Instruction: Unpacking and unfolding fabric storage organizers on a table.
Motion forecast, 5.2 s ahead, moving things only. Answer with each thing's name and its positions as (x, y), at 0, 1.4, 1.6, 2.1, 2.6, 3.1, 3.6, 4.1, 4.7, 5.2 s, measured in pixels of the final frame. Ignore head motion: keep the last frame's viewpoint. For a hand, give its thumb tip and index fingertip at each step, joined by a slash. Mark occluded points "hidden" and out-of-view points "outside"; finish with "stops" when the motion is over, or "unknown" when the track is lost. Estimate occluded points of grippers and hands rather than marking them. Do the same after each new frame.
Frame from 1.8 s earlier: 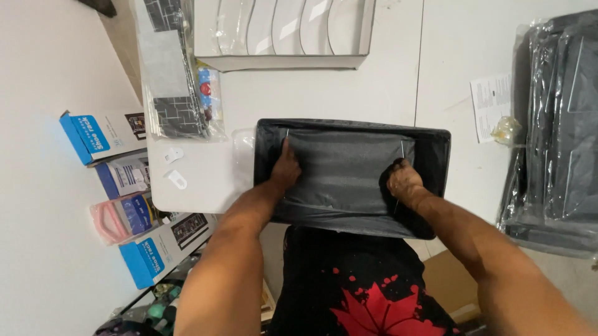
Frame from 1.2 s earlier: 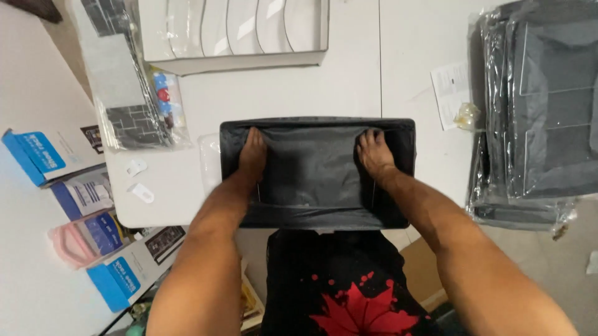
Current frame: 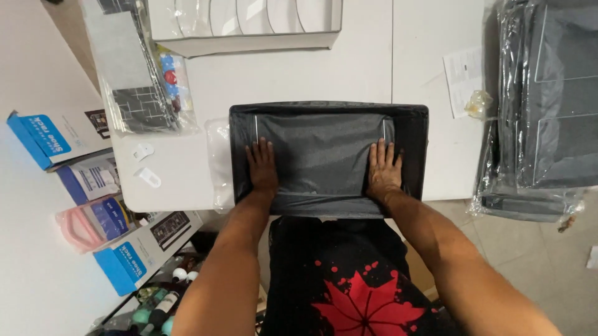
dark gray fabric storage bin: (328, 161) (486, 104) (465, 46) (462, 21) (462, 21) (462, 21) (462, 21) (462, 21) (458, 22) (514, 2)
clear plastic bag: (220, 163) (220, 163) (220, 163) (289, 167) (297, 170) (452, 69) (455, 26) (458, 7) stops
dark gray fabric storage bin: (561, 93) (561, 93) (561, 93) (561, 93) (561, 93) (561, 93) (561, 93) (561, 93) (523, 109) (552, 110)
clear plastic bag: (561, 93) (561, 93) (561, 93) (561, 93) (561, 93) (561, 93) (561, 93) (561, 93) (523, 109) (552, 110)
left hand: (272, 165)/(271, 146) (389, 70)/(392, 31) (359, 142)/(361, 113) (233, 199)/(218, 194) (252, 194)/(246, 194) (441, 170)/(441, 173) (501, 67)/(499, 64) (516, 81)/(500, 28) (436, 130)/(438, 125) (459, 122)/(459, 112)
right hand: (368, 189)/(374, 149) (491, 190)/(494, 189) (451, 127)/(452, 127) (395, 153)/(407, 155) (349, 186)/(353, 177) (433, 126)/(445, 113) (454, 48)/(457, 46) (544, 111)/(563, 94) (556, 188)/(557, 197) outside

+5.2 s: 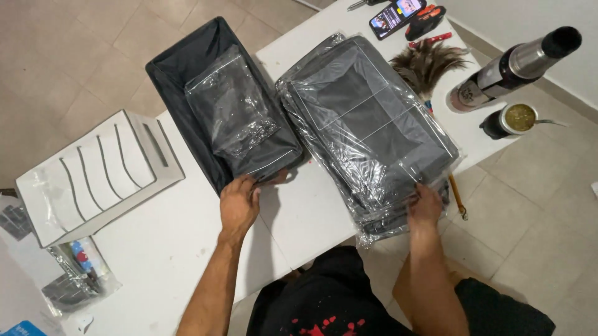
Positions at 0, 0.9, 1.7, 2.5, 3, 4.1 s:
dark gray fabric storage bin: (227, 107) (193, 152) stops
dark gray fabric storage bin: (367, 126) (422, 182) (192, 279) (184, 285) (177, 280) (220, 261)
clear plastic bag: (367, 126) (423, 180) (167, 307) (184, 287) (175, 285) (214, 269)
left hand: (258, 191)/(256, 183) (177, 311)/(173, 292) outside (130, 317)/(136, 303) (116, 320)/(127, 313) (134, 294)/(143, 290)
right hand: (420, 183)/(418, 189) (550, 335)/(572, 310) (209, 288)/(209, 285) (197, 246)/(204, 240) (236, 272)/(226, 263) (237, 295)/(244, 275)

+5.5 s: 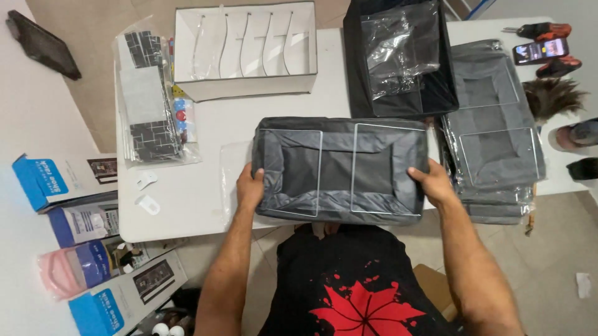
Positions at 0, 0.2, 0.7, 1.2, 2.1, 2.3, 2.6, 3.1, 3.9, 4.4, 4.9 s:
dark gray fabric storage bin: (339, 170) (313, 174) (311, 177) (296, 165) (269, 185) (288, 188) (291, 184) (294, 190) (300, 187) (295, 193) (293, 186)
clear plastic bag: (235, 177) (231, 165) hidden hidden (290, 136) stops
left hand: (262, 171)/(258, 164) (244, 182)/(240, 176) (230, 194)/(227, 192) (184, 179)/(179, 178) (183, 196)/(181, 198) (204, 197)/(201, 195) (219, 195)/(210, 174) (270, 204)/(271, 201) (250, 203)/(249, 201) (250, 174)/(249, 174) (241, 176)/(238, 167)
right hand: (407, 172)/(412, 165) (376, 166)/(380, 157) (380, 158)/(383, 154) (401, 146)/(406, 148) (348, 181)/(353, 178) (367, 176)/(371, 169) (368, 184)/(372, 164) (315, 192)/(312, 189) (338, 184)/(341, 183) (334, 178)/(334, 175) (341, 179)/(335, 153)

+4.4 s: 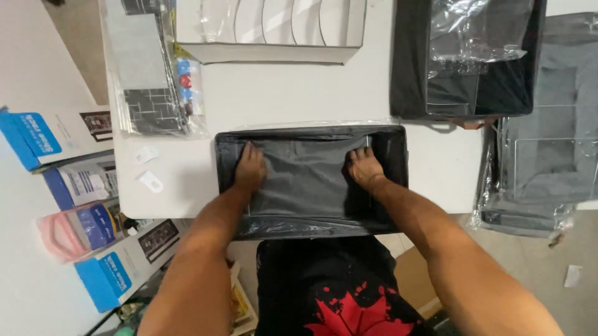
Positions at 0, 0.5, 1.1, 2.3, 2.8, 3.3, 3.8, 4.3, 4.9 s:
dark gray fabric storage bin: (311, 182) (311, 177) (312, 173) (362, 177) (566, 78) outside outside outside outside
left hand: (263, 157)/(263, 156) (254, 159)/(251, 146) (257, 181)/(257, 166) (236, 195)/(238, 192) outside outside outside outside outside
right hand: (356, 170)/(356, 164) (364, 175)/(362, 144) (359, 193)/(364, 197) (488, 216)/(516, 228) outside (546, 141)/(565, 120) (584, 103)/outside (593, 109)/outside (565, 132)/(583, 131)

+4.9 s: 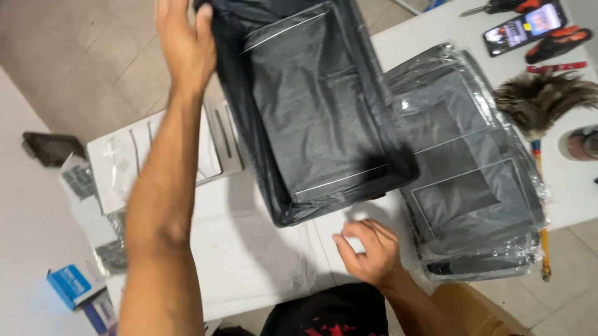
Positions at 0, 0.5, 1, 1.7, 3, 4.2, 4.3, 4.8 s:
clear plastic bag: (248, 261) (244, 253) (225, 265) (235, 269) (119, 299) outside outside (278, 129)
left hand: (203, 13)/outside (198, 286)/(184, 286) (178, 289)/(176, 289) (263, 297)/(264, 292) (111, 262)/(116, 255) outside outside/(119, 312) (144, 124)/(141, 99)
right hand: (335, 234)/(343, 233) (296, 264)/(313, 251) (280, 268)/(285, 265) (238, 304)/(242, 300) outside/(201, 281) outside outside (385, 192)/(492, 176)

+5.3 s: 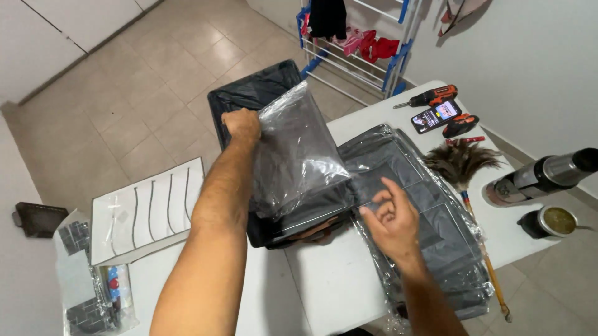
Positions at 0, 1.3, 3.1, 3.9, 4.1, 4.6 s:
mate cup with metal straw: (549, 222) (549, 222) (553, 241) outside outside hidden
left hand: (251, 121)/(249, 122) outside outside/(466, 332) outside outside outside
right hand: (367, 209)/(388, 179) outside (535, 252)/(562, 230) outside outside unknown

